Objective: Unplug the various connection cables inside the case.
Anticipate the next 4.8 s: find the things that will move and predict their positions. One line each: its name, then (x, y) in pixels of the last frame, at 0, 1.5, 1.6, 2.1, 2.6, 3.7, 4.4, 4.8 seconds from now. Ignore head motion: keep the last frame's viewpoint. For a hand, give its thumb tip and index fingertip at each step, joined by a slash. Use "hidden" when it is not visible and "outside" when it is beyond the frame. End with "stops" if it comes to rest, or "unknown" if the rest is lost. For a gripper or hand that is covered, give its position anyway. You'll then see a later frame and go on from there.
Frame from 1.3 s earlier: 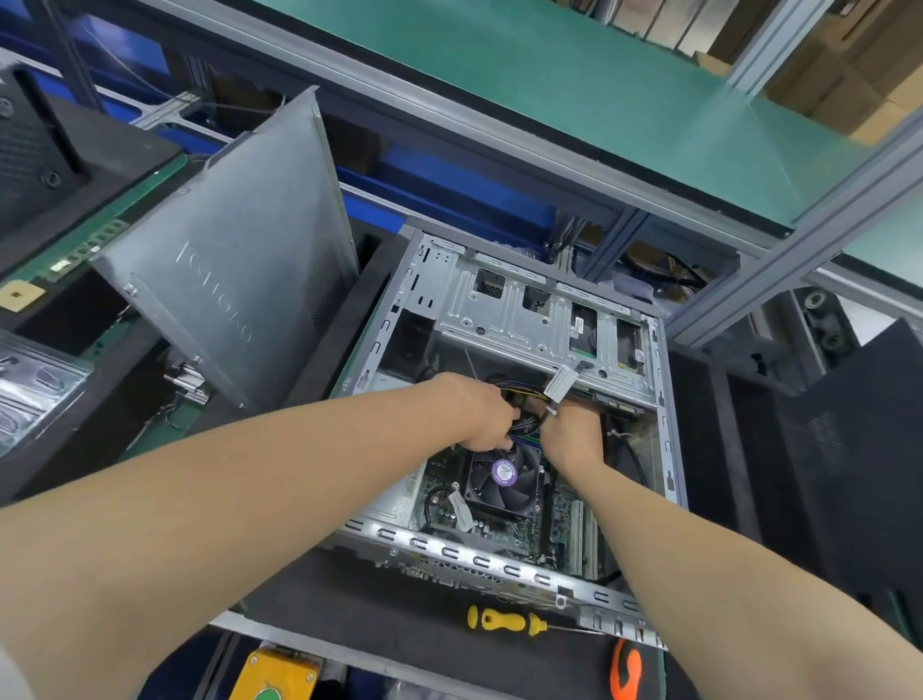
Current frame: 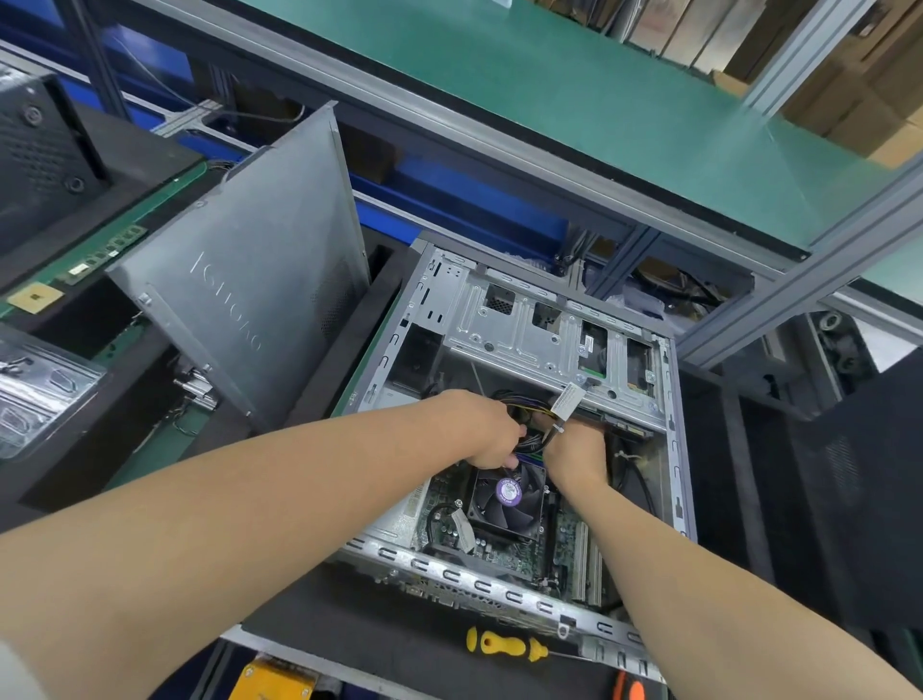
left hand: (512, 454)/(522, 418) (546, 462)/(515, 425) (547, 459)/(514, 420) (539, 449)/(508, 416) (546, 447)/(502, 430) (540, 444)/(512, 432) (535, 446)/(513, 434) (530, 445)/(527, 441)

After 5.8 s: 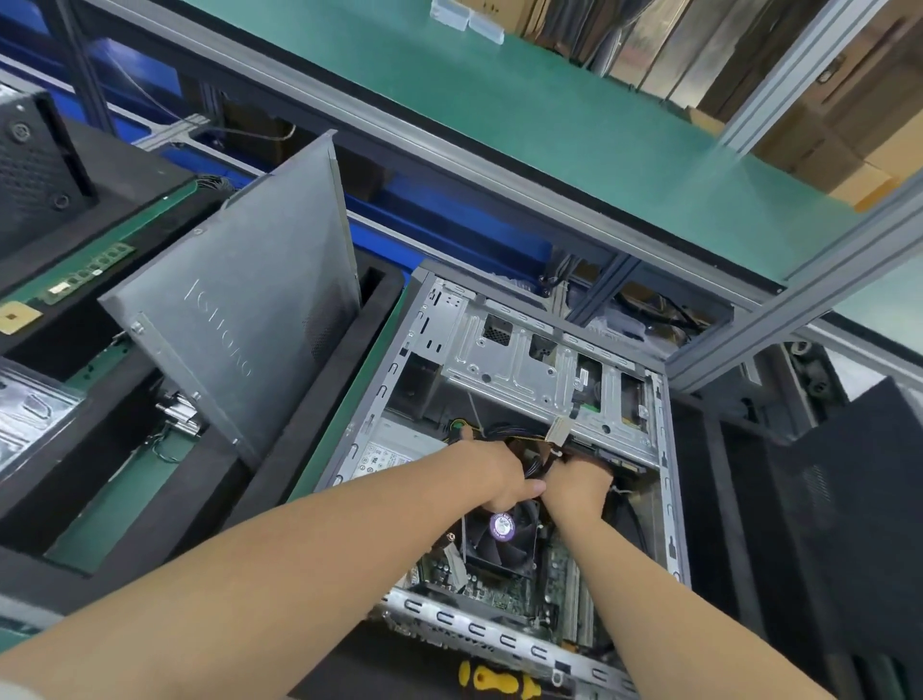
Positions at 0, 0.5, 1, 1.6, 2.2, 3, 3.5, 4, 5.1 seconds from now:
black power cable bundle with white tag: (531, 450) (525, 458) (527, 459) (527, 458) (527, 459) (527, 461) (525, 459) (532, 448) (520, 310)
left hand: (527, 475)/(510, 457) (520, 483)/(512, 473) (528, 488)/(496, 473) (526, 488)/(506, 473) (528, 487)/(486, 476) (532, 487)/(495, 459) (532, 488)/(499, 454) (495, 467)/(489, 461) (544, 298)/(551, 331)
right hand: (565, 463)/(552, 472) (549, 463)/(538, 463) (549, 461)/(538, 473) (542, 471)/(539, 478) (528, 449)/(528, 467) (513, 454)/(523, 476) (517, 437)/(519, 450) (533, 450)/(530, 455) (511, 448)/(498, 425)

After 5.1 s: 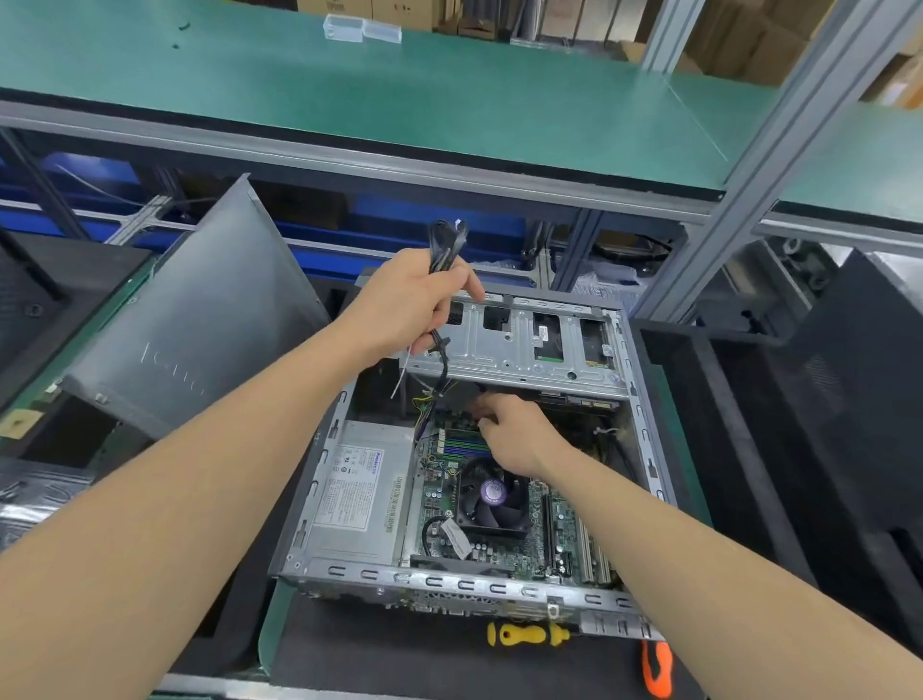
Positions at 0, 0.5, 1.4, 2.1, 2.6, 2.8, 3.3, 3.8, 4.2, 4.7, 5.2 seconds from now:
black power cable bundle with white tag: (440, 286) (386, 309) (380, 319) (361, 294) (357, 301) (356, 304) (371, 305) (404, 313) (405, 315) (408, 320) (405, 303)
left hand: (458, 269)/(476, 297) (391, 343)/(401, 341) (395, 337)/(399, 326) (380, 292)/(382, 281) (374, 300)/(377, 289) (374, 306)/(378, 293) (393, 310)/(390, 299) (422, 333)/(422, 326) (419, 333)/(423, 324) (422, 338)/(393, 324) (451, 374)/(467, 365)
right hand: (489, 418)/(475, 400) (448, 412)/(453, 403) (442, 422)/(460, 413) (462, 414)/(450, 407) (432, 424)/(440, 416) (434, 410)/(444, 405) (471, 406)/(482, 422) (419, 453)/(451, 450) (446, 423)/(467, 449) (449, 456)/(453, 448) (469, 519)/(474, 447)

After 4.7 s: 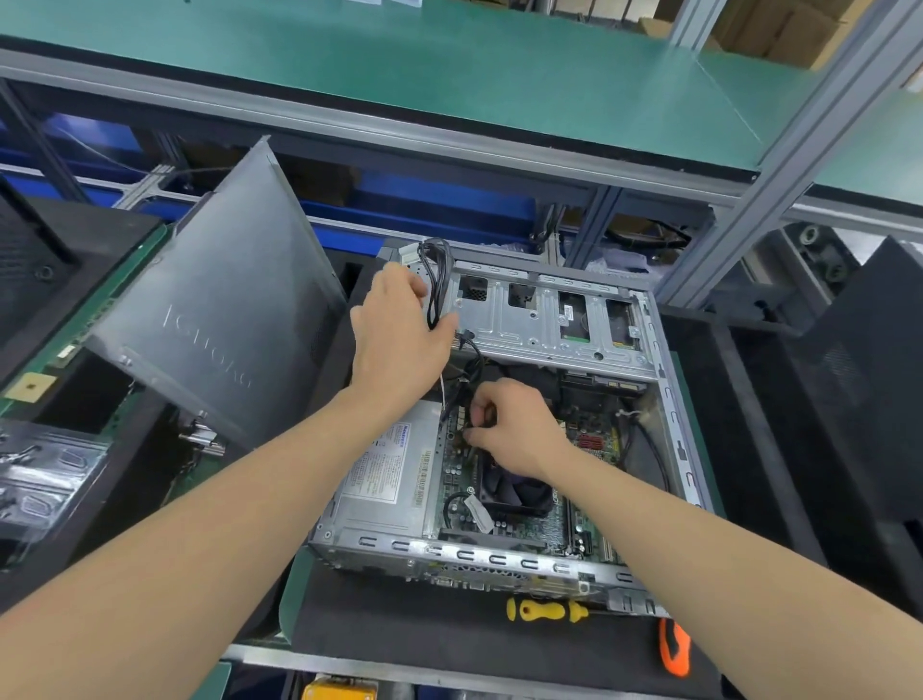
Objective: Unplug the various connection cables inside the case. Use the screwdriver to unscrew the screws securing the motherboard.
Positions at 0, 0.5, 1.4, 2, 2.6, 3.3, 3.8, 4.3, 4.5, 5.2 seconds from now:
black power cable bundle with white tag: (436, 293) (455, 288) stops
orange-handled screwdriver: (675, 645) (675, 645) (675, 645) (690, 643) (857, 560) outside (643, 5) (571, 84) (538, 95) (512, 138)
left hand: (451, 311)/(423, 295) (484, 348)/(501, 339) (723, 468)/(715, 487) (656, 671)/(649, 637) (766, 573)/(797, 549) (523, 301)/(534, 315) (487, 277)/(497, 288) (480, 395)/(505, 401) (449, 415)/(482, 401) (416, 418)/(424, 402)
right hand: (471, 433)/(476, 425) (493, 496)/(495, 425) (726, 466)/(724, 473) (674, 619)/(693, 637) (837, 542)/(824, 556) (861, 177)/(848, 212) (597, 19)/(624, 66) (532, 101)/(563, 132) (503, 118)/(537, 140) (481, 161)/(515, 171)

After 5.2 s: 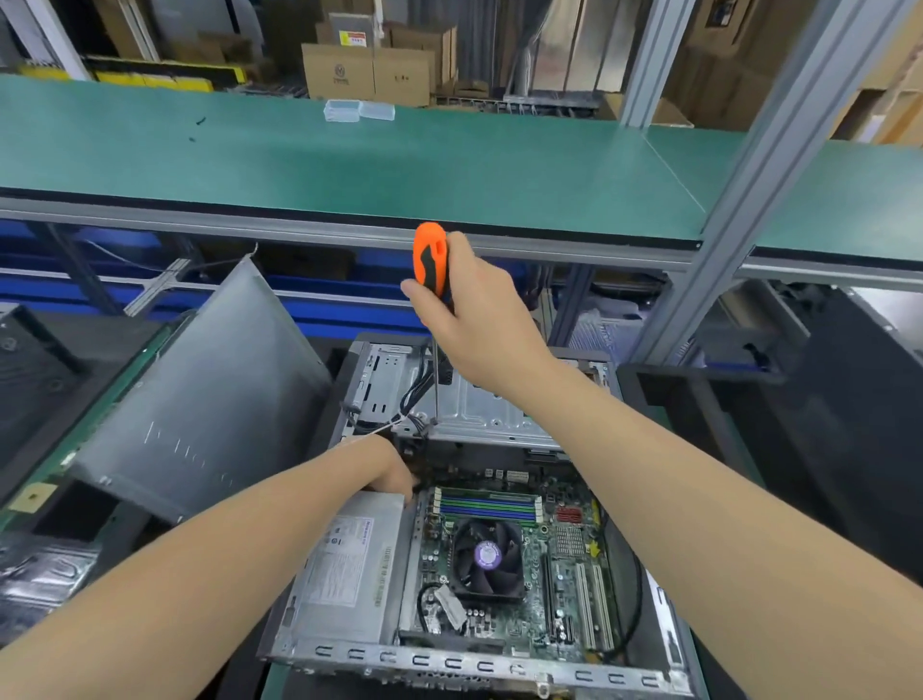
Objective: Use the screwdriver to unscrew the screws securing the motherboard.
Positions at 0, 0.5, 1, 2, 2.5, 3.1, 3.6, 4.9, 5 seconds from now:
orange-handled screwdriver: (431, 266) (422, 315) (427, 311) (432, 309) (432, 309) (431, 309) (420, 325) (410, 315) (409, 323)
left hand: (392, 503)/(404, 483) (394, 495)/(425, 467) (400, 488)/(426, 466) (398, 487)/(420, 472) (401, 486)/(420, 472) (400, 485)/(418, 471) (401, 482)/(423, 462) (439, 347)/(453, 352) (440, 347)/(451, 352)
right hand: (409, 284)/(442, 288) (407, 327)/(441, 330) (412, 325)/(443, 327) (417, 322)/(447, 326) (417, 321)/(446, 326) (413, 321)/(446, 325) (422, 346)/(415, 308) (395, 333)/(411, 313) (365, 298)/(437, 291)

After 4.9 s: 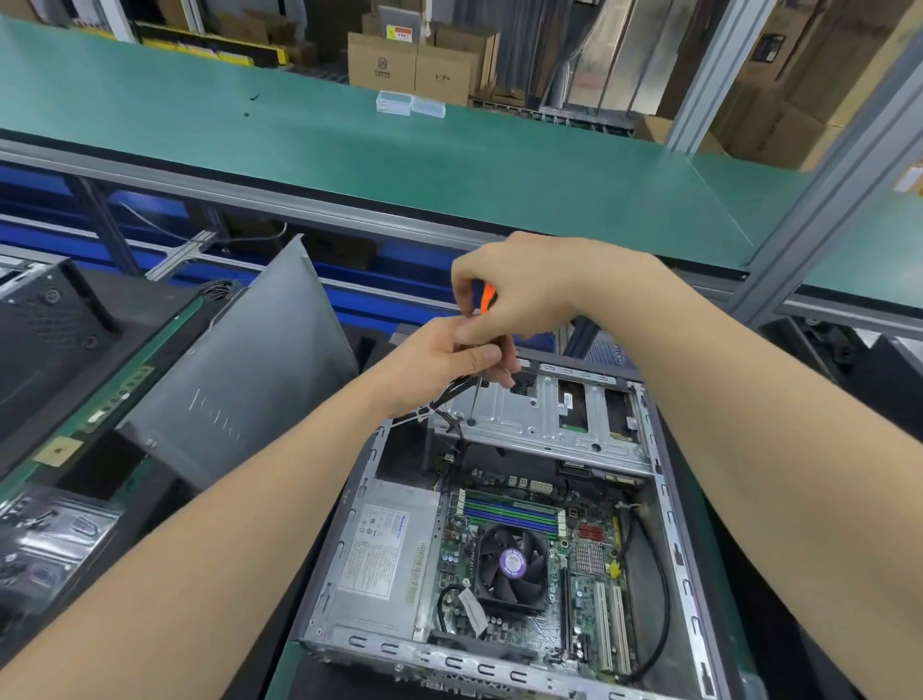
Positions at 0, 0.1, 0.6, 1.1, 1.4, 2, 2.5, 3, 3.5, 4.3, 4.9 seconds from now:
orange-handled screwdriver: (486, 315) (485, 323) (490, 312) (490, 330) (482, 335) (482, 317) (489, 315) (482, 323) (487, 341) (487, 322) (487, 318)
left hand: (494, 349)/(506, 356) (494, 349)/(504, 355) (500, 347)/(506, 358) (491, 351)/(501, 363) (495, 346)/(505, 359) (499, 347)/(503, 366) (498, 344)/(514, 344) (491, 345)/(507, 349) (516, 356)/(512, 335) (499, 357)/(516, 356) (504, 350)/(518, 341)
right hand: (460, 330)/(476, 313) (434, 292)/(505, 293) (470, 329)/(484, 319) (428, 263)/(496, 276) (475, 286)/(483, 291) (437, 294)/(491, 301) (468, 323)/(478, 315) (476, 341)/(473, 328) (471, 311)/(494, 311) (471, 346)/(473, 323) (475, 327)/(481, 320)

